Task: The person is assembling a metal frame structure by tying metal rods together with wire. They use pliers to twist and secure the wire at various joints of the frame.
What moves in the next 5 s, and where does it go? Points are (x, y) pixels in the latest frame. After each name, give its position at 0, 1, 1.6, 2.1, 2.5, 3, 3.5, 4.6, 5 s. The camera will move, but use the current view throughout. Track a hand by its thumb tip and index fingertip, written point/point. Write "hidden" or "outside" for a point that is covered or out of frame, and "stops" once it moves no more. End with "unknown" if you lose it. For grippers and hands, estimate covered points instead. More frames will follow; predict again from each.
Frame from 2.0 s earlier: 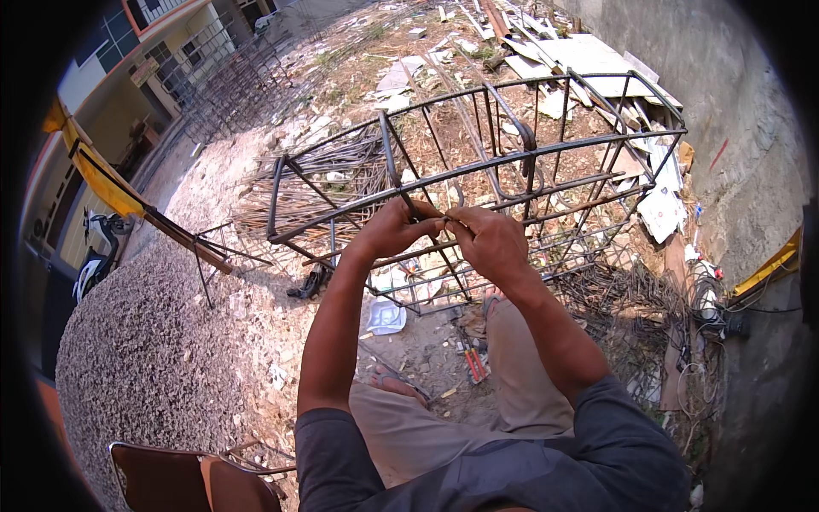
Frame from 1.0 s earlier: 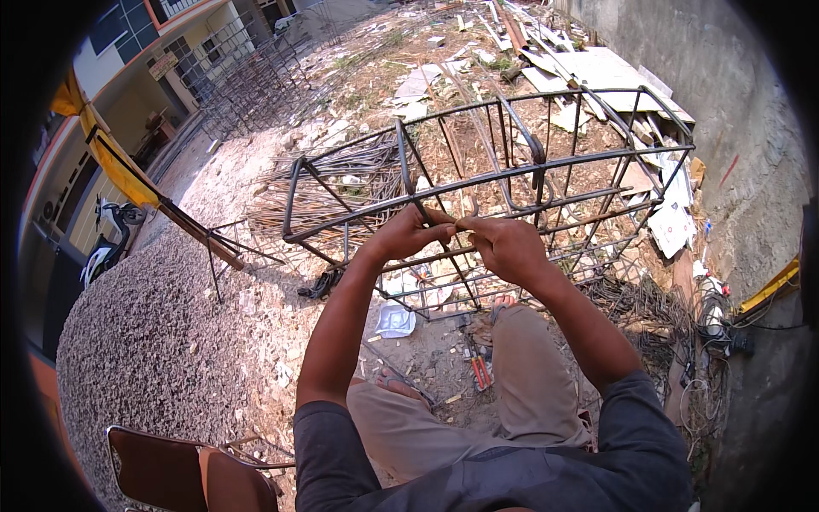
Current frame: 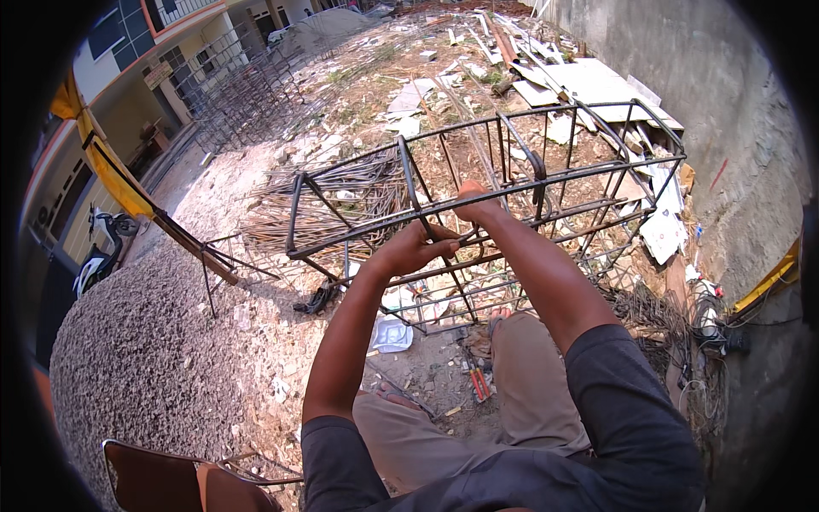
thin tie wire: (458, 220) (460, 215) (460, 221) (477, 246) (468, 248) stops
right hand: (458, 206)/(464, 203) (457, 195)/(465, 197) (463, 196)/(466, 180) (488, 257)/(489, 253) (475, 258)/(471, 255) (471, 251)/(470, 249) (457, 253)/(465, 250) (469, 254)/(465, 257) (470, 257)/(473, 257)

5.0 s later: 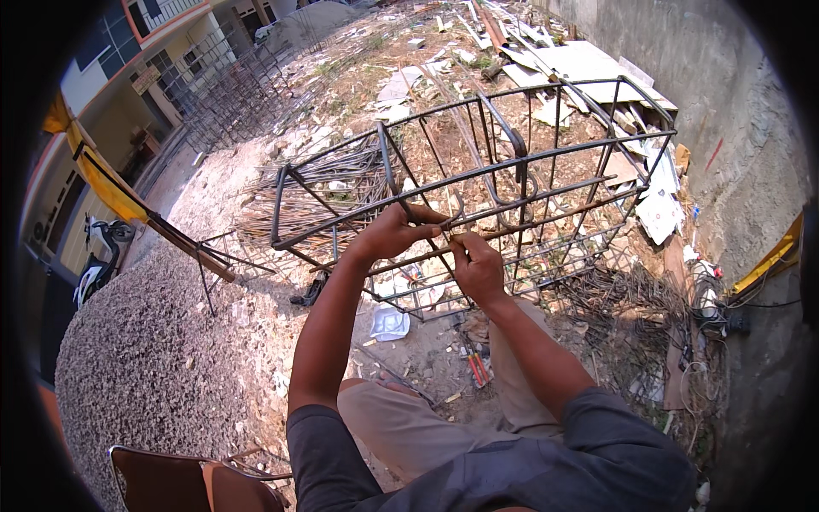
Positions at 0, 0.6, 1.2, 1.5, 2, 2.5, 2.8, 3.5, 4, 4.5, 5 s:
thin tie wire: (448, 237) (455, 236) (451, 233) (449, 230) (447, 230) (448, 236) (448, 226) (441, 231) (458, 237) (434, 226) (443, 230)
right hand: (455, 243)/(458, 243) (456, 241)/(460, 242) (452, 238)/(468, 241) (449, 232)/(454, 229) (444, 234)/(442, 234) (454, 237)/(449, 229) (451, 225)/(446, 218) (452, 215)/(441, 200) (469, 241)/(470, 237) (435, 224)/(442, 219) (443, 232)/(448, 230)

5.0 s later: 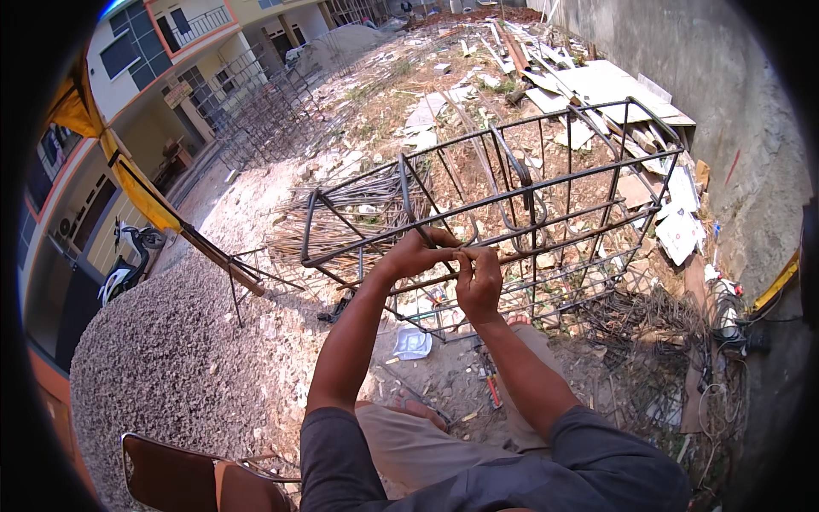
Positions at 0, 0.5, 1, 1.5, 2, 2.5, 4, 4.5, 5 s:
orange-handled pliers: (491, 383) (491, 383) (491, 383) (491, 383) (491, 383) hidden (489, 364) (491, 304) (489, 301)
thin tie wire: (461, 252) (473, 261) (469, 257) (464, 255) (467, 255) (474, 304) hidden (532, 400) (531, 394)
right hand: (460, 254)/(466, 252) (476, 262)/(479, 253) (472, 261)/(473, 263) (463, 256)/(471, 266) (469, 252)/(466, 261) (469, 254)/(465, 255) (485, 367)/(480, 371) (501, 339)/(493, 311) (496, 327)/(489, 310)

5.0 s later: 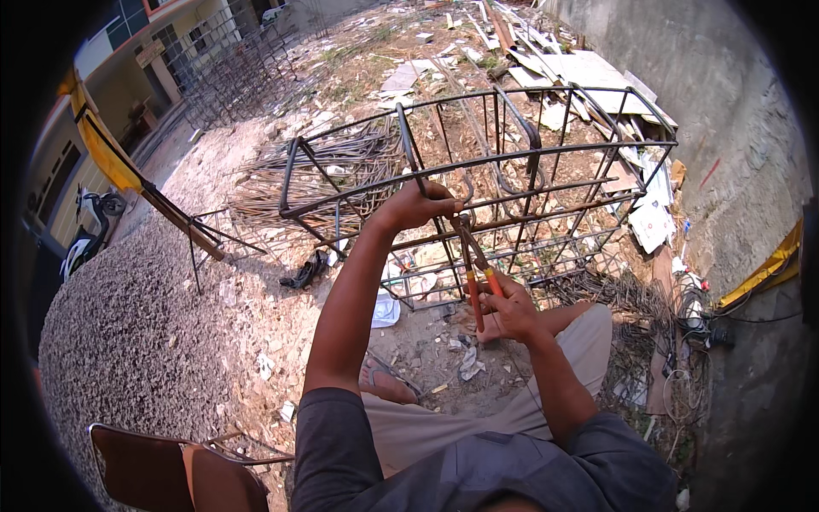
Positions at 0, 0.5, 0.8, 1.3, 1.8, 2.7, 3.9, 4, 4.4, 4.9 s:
orange-handled pliers: (477, 266) (475, 272) (482, 270) (509, 242) (491, 263) (475, 269) (474, 267) (473, 271) (467, 272) (453, 300)
thin tie wire: (517, 365) (519, 367) (521, 368) (535, 370) (549, 372) hidden hidden (521, 371) (511, 375) (508, 374)
left hand: (459, 208)/(450, 215) (459, 209)/(451, 213) (460, 208)/(449, 212) (464, 207)/(452, 212) (460, 210)/(449, 215) (459, 209)/(448, 215) (453, 210)/(445, 213) (452, 210)/(445, 211) (451, 210)/(445, 212) (421, 218)/(400, 193)
right hand: (482, 294)/(475, 276) (490, 277)/(466, 296) (476, 306)/(477, 294) (526, 266)/(530, 246) (496, 290)/(499, 288) (470, 299)/(472, 292) (479, 289)/(482, 292) (487, 283)/(470, 302) (463, 309)/(467, 291) (455, 320)/(444, 321)

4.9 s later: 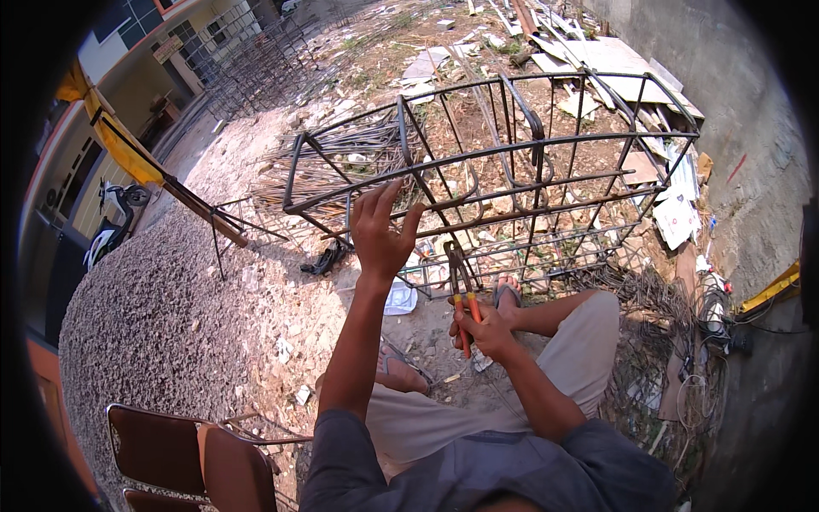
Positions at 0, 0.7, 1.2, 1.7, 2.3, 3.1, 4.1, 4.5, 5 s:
orange-handled pliers: (462, 292) (487, 290) (592, 179) (533, 134) (526, 165) stops
thin tie wire: (512, 371) (509, 370) (466, 294) (479, 278) (461, 270) (445, 210) (437, 218) (438, 225) (436, 216)
left hand: (424, 210)/(402, 186) (471, 297)/(473, 295) (460, 286)/(462, 287) (470, 279)/(471, 278) (465, 277)/(469, 269) (438, 204)/(428, 199) (437, 207)/(430, 200) (428, 208)/(430, 194) (431, 212)/(431, 189)
right hand: (461, 313)/(451, 312) (489, 310)/(482, 303) (577, 185)/(574, 169) (504, 115)/(530, 85) (458, 259)/(462, 251) (451, 215)/(450, 211) (441, 222)/(439, 217) (442, 233)/(439, 231) (440, 218)/(436, 217)

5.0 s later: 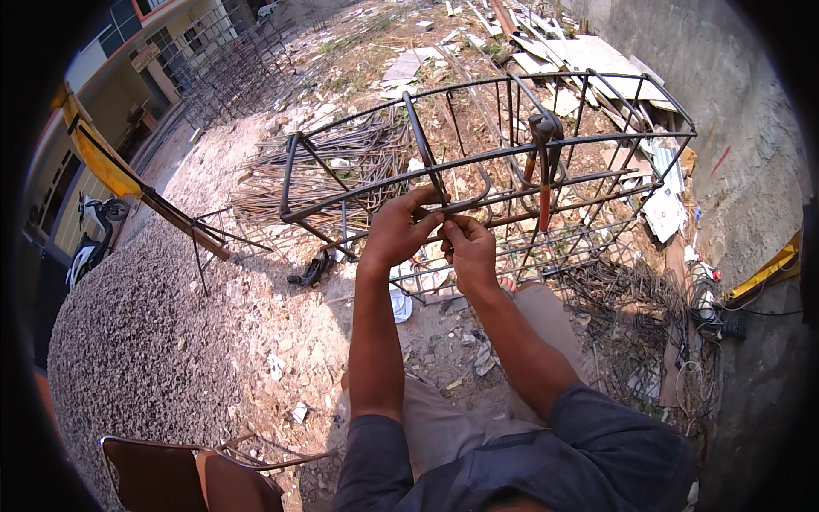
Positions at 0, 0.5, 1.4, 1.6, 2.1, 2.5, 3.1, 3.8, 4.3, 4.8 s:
thin tie wire: (444, 220) (446, 214) (444, 223) (446, 243) (449, 292) (439, 228) (522, 394) (503, 402) (454, 222) (445, 377)
right hand: (447, 222)/(443, 221) (454, 212)/(448, 223) (447, 232)/(442, 230) (450, 258)/(446, 256) (457, 294)/(452, 297) (446, 231)/(443, 234) (459, 185)/(454, 173) (463, 184)/(472, 179) (467, 226)/(470, 232) (433, 238)/(433, 246)

